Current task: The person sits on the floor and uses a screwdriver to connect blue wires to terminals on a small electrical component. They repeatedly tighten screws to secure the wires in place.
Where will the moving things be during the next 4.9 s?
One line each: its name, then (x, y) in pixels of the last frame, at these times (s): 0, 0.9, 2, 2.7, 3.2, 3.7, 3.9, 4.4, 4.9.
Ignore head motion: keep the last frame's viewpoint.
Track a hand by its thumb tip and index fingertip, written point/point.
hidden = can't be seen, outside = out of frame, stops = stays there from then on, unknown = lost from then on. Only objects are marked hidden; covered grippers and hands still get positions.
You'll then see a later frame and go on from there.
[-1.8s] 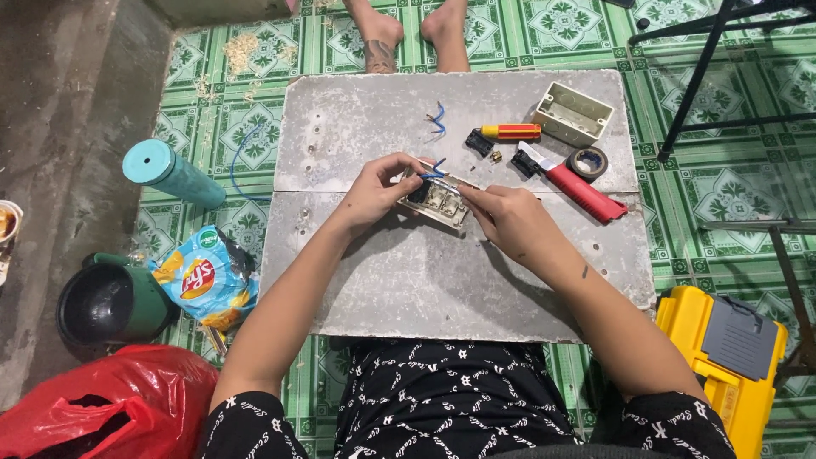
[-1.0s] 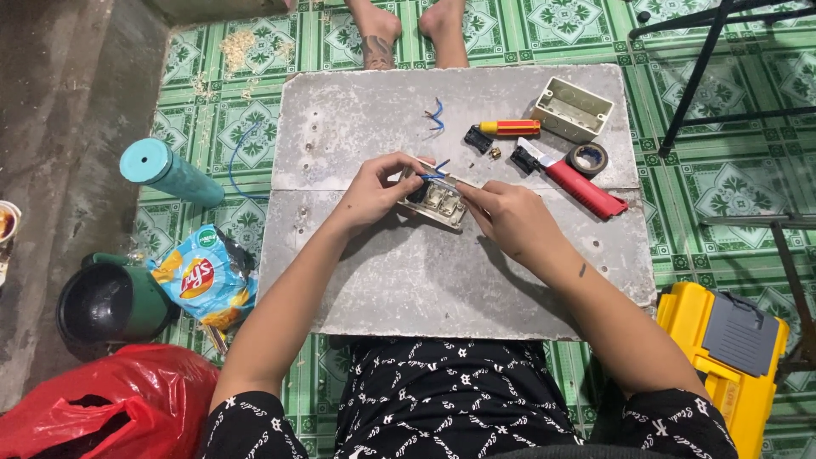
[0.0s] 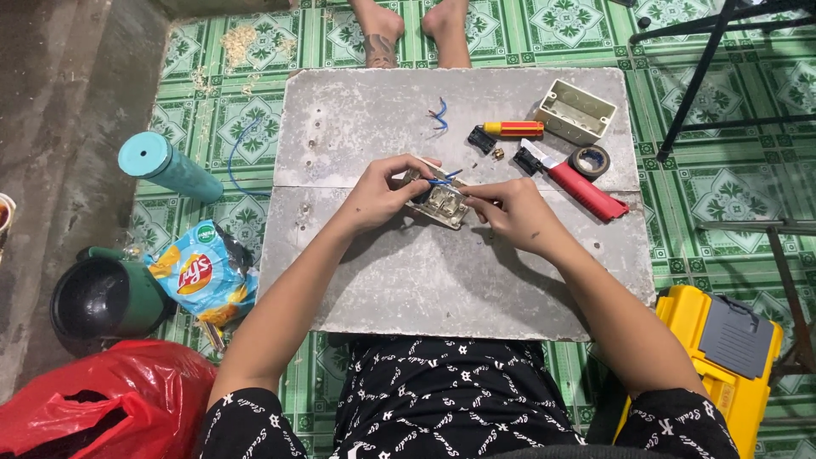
white switch plate: (439, 199) (441, 205) (446, 207) (455, 209) stops
silver screwdriver shaft: (455, 190) (469, 193) (487, 163) stops
short blue wire: (440, 116) (440, 116) (440, 116) (440, 116) (440, 116) (440, 116) (447, 121) (469, 175) (463, 182)
left hand: (427, 180)/(430, 173) (430, 184)/(435, 177) (435, 220)/(448, 166) (430, 219)/(441, 169) (426, 174)/(427, 155) (445, 135)/(442, 114) (442, 130)/(442, 126) (461, 171)/(462, 166) (417, 181)/(421, 170)
right hand: (473, 199)/(457, 186) (481, 199)/(471, 192) (503, 180)/(500, 170) (500, 181)/(498, 169) (496, 184)/(493, 173) (494, 190)/(491, 177) (493, 191)/(489, 178) (477, 179)/(472, 164) (474, 185)/(472, 183)

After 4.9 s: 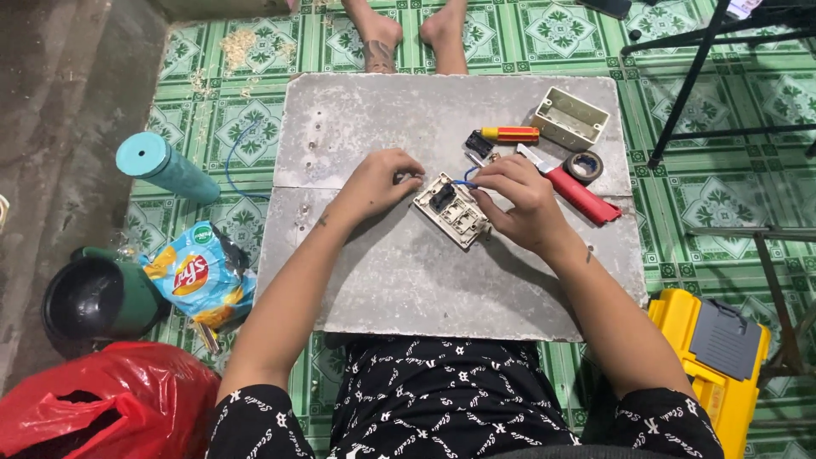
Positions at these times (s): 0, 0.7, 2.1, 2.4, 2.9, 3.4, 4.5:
white switch plate: (453, 210) (470, 225) (450, 207) (443, 204) (439, 201) (439, 201) (455, 207)
short blue wire: (464, 184) (511, 152) (459, 192) (456, 197) (457, 197) (457, 196) (466, 225)
left hand: (416, 183)/(421, 172) (470, 207)/(470, 202) (444, 228)/(447, 181) (440, 227)/(445, 183) (437, 225)/(443, 183) (435, 216)/(441, 183) (440, 230)/(442, 184)
right hand: (473, 187)/(472, 185) (507, 155)/(502, 152) (461, 197)/(458, 185) (453, 206)/(449, 195) (451, 212)/(444, 201) (451, 216)/(442, 205) (496, 202)/(490, 195)

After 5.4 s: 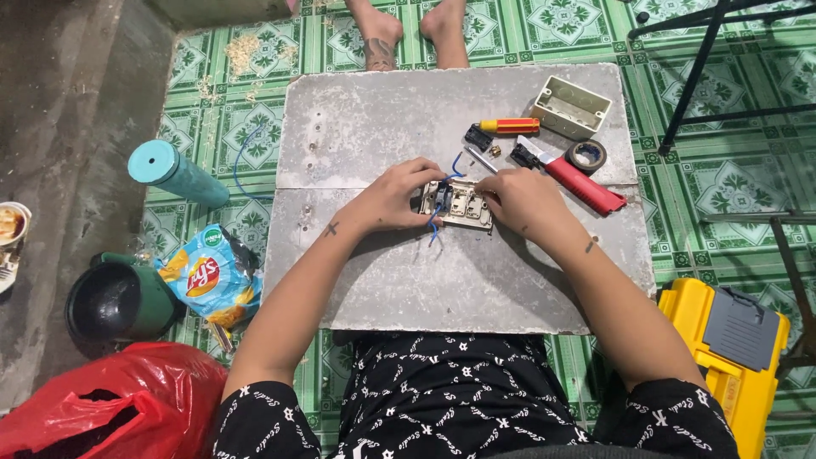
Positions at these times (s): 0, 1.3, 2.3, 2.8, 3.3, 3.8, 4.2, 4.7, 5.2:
right hand: (493, 198)/(484, 191) (491, 196)/(489, 189) (492, 194)/(486, 189) (492, 198)/(483, 192) (496, 200)/(486, 189) (495, 202)/(483, 192) (497, 203)/(490, 191) (497, 200)/(495, 193) (493, 189)/(492, 166)

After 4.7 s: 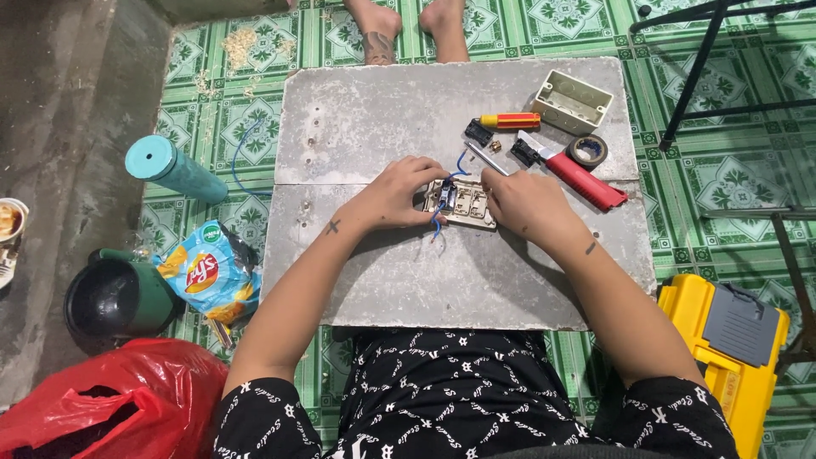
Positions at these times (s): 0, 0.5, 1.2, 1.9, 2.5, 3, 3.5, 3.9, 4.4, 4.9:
white switch plate: (460, 201) (458, 191) (464, 181) (442, 166) (447, 176) stops
short blue wire: (437, 222) (434, 224) (448, 225) (435, 199) (435, 206) (435, 202) (435, 197) (435, 166) (441, 165) (443, 168)
left hand: (443, 224)/(447, 179) (437, 210)/(448, 171) (460, 193)/(465, 196) (419, 187)/(426, 147) (425, 196)/(426, 160) (423, 196)/(435, 180) (426, 190)/(433, 182) stops
right hand: (498, 196)/(496, 188) (494, 185)/(493, 161) (507, 174)/(490, 163) (514, 199)/(509, 198) (514, 207)/(516, 206) (521, 202)/(517, 206) (519, 209)/(518, 208) (509, 205)/(514, 201) (486, 202)/(489, 195) (471, 200)/(468, 192)

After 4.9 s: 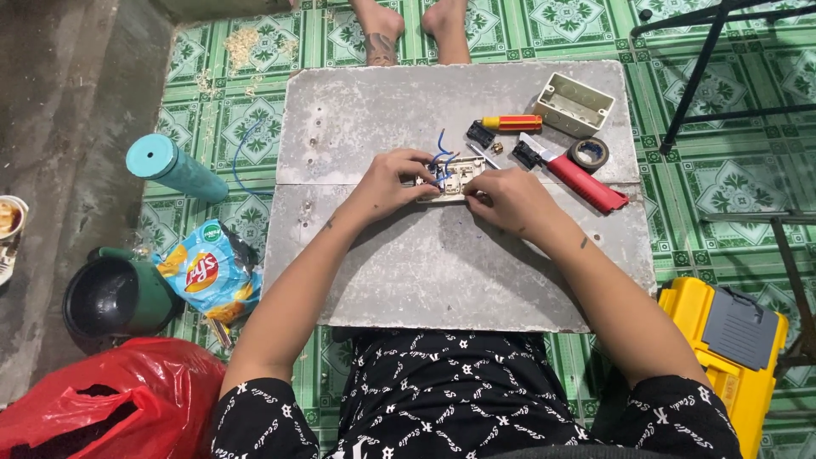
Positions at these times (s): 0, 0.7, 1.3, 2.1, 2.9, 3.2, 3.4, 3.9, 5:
white switch plate: (453, 179) (452, 177) (452, 176) (452, 177) (462, 162) stops
short blue wire: (445, 168) (447, 172) (447, 171) (448, 173) (441, 162) (434, 155) (432, 155) (443, 163) (456, 173)
left hand: (433, 193)/(434, 181) (430, 193)/(435, 182) (430, 193)/(433, 182) (433, 196)/(436, 180) (441, 187)/(438, 173) (440, 180)/(440, 165) (443, 180)/(443, 164) (450, 187)/(449, 175) (447, 191)/(447, 178)
right hand: (473, 201)/(469, 193) (459, 199)/(454, 191) (462, 199)/(454, 193) (460, 192)/(455, 186) (469, 184)/(463, 181) (472, 176)/(468, 179) (467, 181)/(465, 180) (463, 187)/(459, 184) (466, 193)/(462, 187)

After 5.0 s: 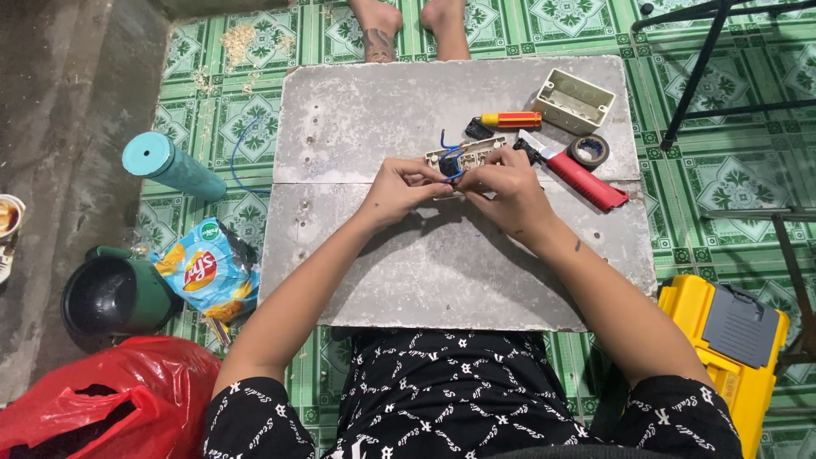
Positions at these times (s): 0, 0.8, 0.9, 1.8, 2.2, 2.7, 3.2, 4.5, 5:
white switch plate: (464, 161) (466, 163) (466, 163) (465, 162) (465, 161) (450, 137) (451, 137) (454, 140) (455, 143)
silver screwdriver shaft: (488, 158) (488, 158) (488, 158) (488, 158) (488, 158) (488, 158) (490, 166) (565, 126) (554, 143)
short blue wire: (455, 171) (457, 169) (457, 169) (455, 166) (450, 157) (426, 136) (427, 136) (431, 138) (433, 140)
left hand: (446, 189)/(446, 177) (449, 192)/(445, 179) (449, 192)/(445, 181) (449, 187)/(445, 175) (446, 180)/(441, 170) (428, 161)/(424, 152) (429, 159)/(425, 152) (430, 162)/(426, 155) (430, 164)/(427, 158)
right hand: (466, 192)/(461, 186) (469, 195)/(463, 190) (468, 194)/(463, 189) (465, 189)/(462, 183) (501, 144)/(497, 144) (512, 170)/(508, 162) (506, 179)/(503, 163) (572, 138)/(568, 96) (558, 136)/(520, 147)

